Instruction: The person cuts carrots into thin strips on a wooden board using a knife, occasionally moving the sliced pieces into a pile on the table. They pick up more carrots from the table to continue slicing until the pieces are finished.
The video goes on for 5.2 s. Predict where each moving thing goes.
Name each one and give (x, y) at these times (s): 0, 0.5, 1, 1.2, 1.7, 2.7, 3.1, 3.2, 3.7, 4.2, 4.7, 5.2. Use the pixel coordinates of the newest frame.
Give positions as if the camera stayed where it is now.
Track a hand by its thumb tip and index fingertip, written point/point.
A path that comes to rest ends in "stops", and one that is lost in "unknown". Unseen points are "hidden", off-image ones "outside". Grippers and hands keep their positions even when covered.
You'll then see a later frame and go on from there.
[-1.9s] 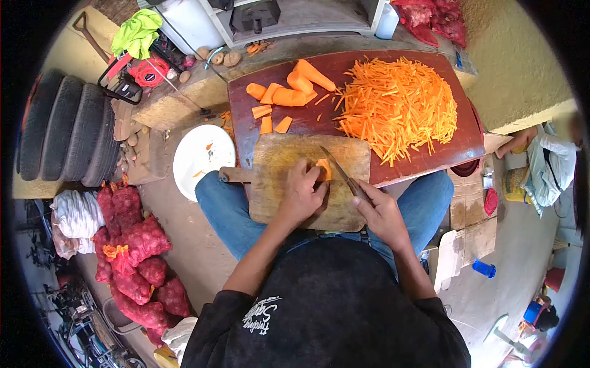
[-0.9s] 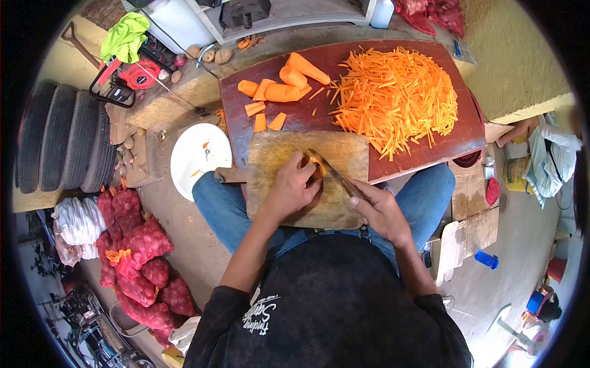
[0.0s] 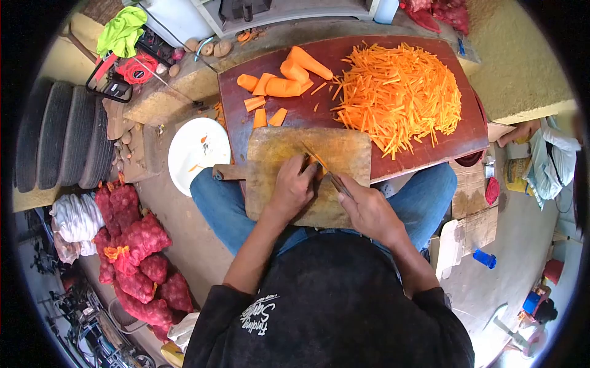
kitchen knife with wooden handle: (330, 175) (327, 178) (327, 178) (322, 173) (318, 172) (319, 174) (316, 175) (324, 170) (330, 188) (334, 176) (375, 127) (383, 152)
left hand: (317, 175)/(317, 165) (315, 174)/(314, 166) (313, 175)/(313, 167) (311, 177)/(312, 167) (310, 177)/(311, 168) (308, 179)/(309, 172) (309, 179)/(310, 170) (308, 174)/(309, 168) (301, 166)/(300, 164) (309, 162)/(308, 160) (313, 176)/(313, 172) (368, 133)/(363, 110)
right hand: (340, 198)/(341, 175) (340, 201)/(338, 178) (337, 198)/(334, 176) (337, 198)/(333, 175) (332, 196)/(329, 176) (331, 197)/(329, 180) (327, 195)/(326, 173) (334, 192)/(333, 171) (341, 206)/(339, 188) (346, 196)/(343, 176) (383, 145)/(382, 133) (384, 182)/(382, 156)

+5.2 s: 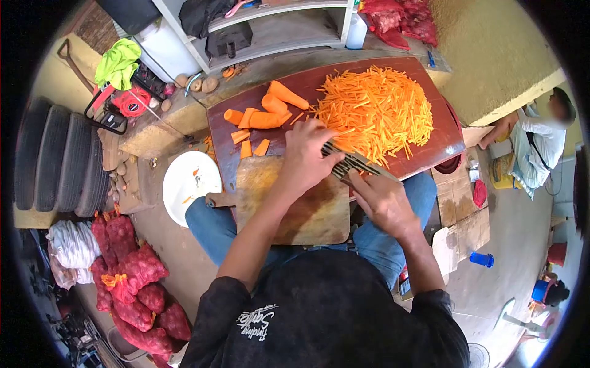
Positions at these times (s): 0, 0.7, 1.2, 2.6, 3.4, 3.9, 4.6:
kitchen knife with wooden handle: (355, 168) (364, 159) (353, 164) (368, 161) (322, 195) (321, 197) (326, 193)
sliced carrot piece: (262, 147) (262, 147) (262, 147) (262, 147) (265, 143) (273, 157) (286, 178)
left hand: (340, 153)/(334, 134) (339, 140)/(332, 118) (329, 151)/(325, 137) (335, 126)/(334, 119) (265, 149)/(261, 138) (260, 142)/(259, 127) (280, 182)/(278, 167)
right hand: (359, 195)/(354, 172) (376, 177)/(373, 161) (367, 186)/(362, 170) (388, 179)/(375, 167) (335, 223)/(334, 200) (332, 226)/(333, 203) (337, 213)/(334, 194)

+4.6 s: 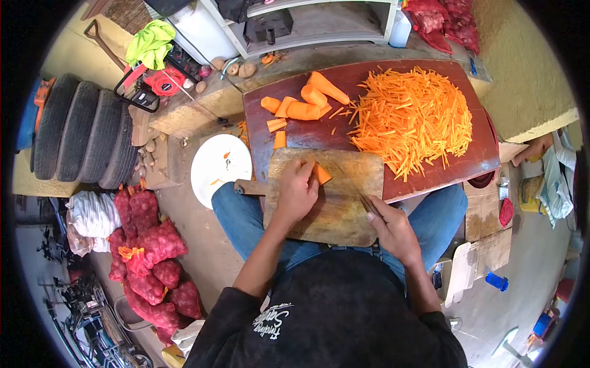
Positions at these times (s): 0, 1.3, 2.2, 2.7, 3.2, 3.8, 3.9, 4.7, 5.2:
kitchen knife with wooden handle: (360, 195) (342, 195) (336, 192) (339, 201) (341, 206) (335, 199) (341, 207) (343, 205) (363, 184)
sliced carrot piece: (321, 174) (332, 187) (333, 189) (334, 192) (335, 195) (336, 188) (337, 188) (337, 188) hidden
left hand: (314, 177)/(313, 161) (338, 201)/(337, 189) (334, 200)/(335, 192) (331, 202)/(333, 194) (330, 202)/(331, 195) (327, 206)/(329, 198) (328, 207)/(329, 199) (327, 201)/(325, 198) (317, 195)/(317, 195)
right hand: (368, 216)/(368, 196) (355, 216)/(353, 196) (350, 216)/(347, 196) (350, 225)/(351, 204) (349, 228)/(350, 209) (347, 223)/(347, 206) (349, 229)/(350, 212) (352, 230)/(353, 211) (378, 200)/(377, 186)

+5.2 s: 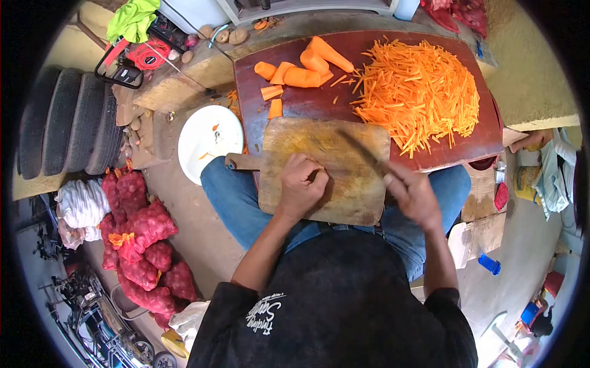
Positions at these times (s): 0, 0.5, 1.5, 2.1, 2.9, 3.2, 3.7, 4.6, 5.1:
kitchen knife with wooden handle: (371, 159) (364, 162) (354, 166) (355, 186) (346, 174) (338, 165) (339, 174) (344, 185) (333, 172)
sliced carrot piece: (276, 109) (278, 105) (334, 166) (338, 164) (338, 163) (334, 159) stops
left hand: (319, 170)/(319, 170) (284, 109)/(277, 95) (334, 173)/(333, 161) (337, 178)/(343, 163) (333, 180)/(340, 165) (332, 177)/(336, 167) (332, 175)/(335, 167) (327, 179)/(331, 168) (326, 179)/(330, 170)
right hand: (387, 177)/(385, 162) (374, 190)/(378, 168) (364, 188)/(362, 167) (367, 212)/(368, 188) (358, 201)/(357, 182) (348, 190)/(348, 168) (352, 200)/(351, 179) (353, 209)/(351, 190) (345, 195)/(342, 175)

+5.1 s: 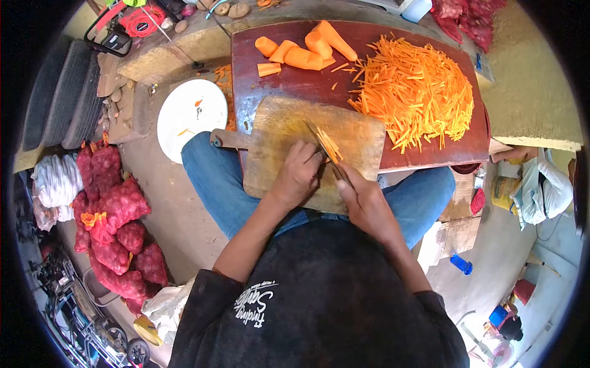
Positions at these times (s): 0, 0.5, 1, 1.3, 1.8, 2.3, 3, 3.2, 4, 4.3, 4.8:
kitchen knife with wooden handle: (329, 158) (329, 158) (332, 166) (334, 157) (339, 177) (343, 156) (412, 123) (383, 125) (366, 161) (356, 168) (355, 168)
left hand: (318, 165)/(323, 156) (318, 167)/(321, 161) (317, 168)/(320, 162) (325, 163)/(323, 160) (319, 159)/(318, 154) (297, 159)/(296, 156) (308, 161)/(305, 156) (356, 134)/(352, 126) (337, 87)/(335, 81) (276, 73)/(266, 61) (269, 85)/(256, 80)
right hand: (339, 184)/(338, 162) (340, 182)/(338, 162) (342, 194)/(341, 175) (344, 182)/(344, 159) (349, 205)/(348, 185) (362, 181)/(359, 166) (413, 135)/(417, 118) (389, 162)/(397, 141) (371, 196)/(379, 175) (359, 204)/(366, 181) (354, 204)/(361, 182)

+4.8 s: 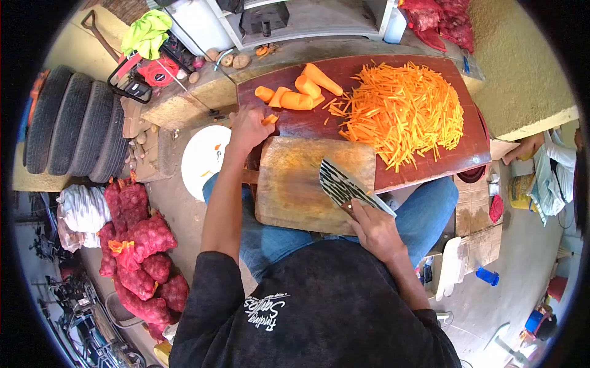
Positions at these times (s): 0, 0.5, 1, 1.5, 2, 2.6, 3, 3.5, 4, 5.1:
kitchen knife with wooden handle: (348, 190) (348, 185) (333, 194) (330, 195) (336, 197) (324, 186) (321, 187) (330, 198) (330, 200) (317, 189)
sliced carrot piece: (270, 120) (320, 182) (322, 189) (323, 185) (325, 184) (322, 182) (321, 181) (324, 187) stops
left hand: (271, 127)/(260, 124) (324, 190)/(311, 186) (324, 198)/(322, 187) (321, 197)/(324, 185) (323, 196)/(325, 186) (322, 196)/(323, 187) (321, 195)/(321, 187) (317, 198)/(319, 190) stops
right hand: (351, 223)/(354, 202) (357, 213)/(360, 189) (349, 219)/(347, 196) (342, 223)/(341, 200) (350, 222)/(348, 204) (339, 205)/(336, 190) (335, 206)/(332, 188) (340, 217)/(338, 201) (340, 220)/(337, 204) (330, 209)/(328, 192)

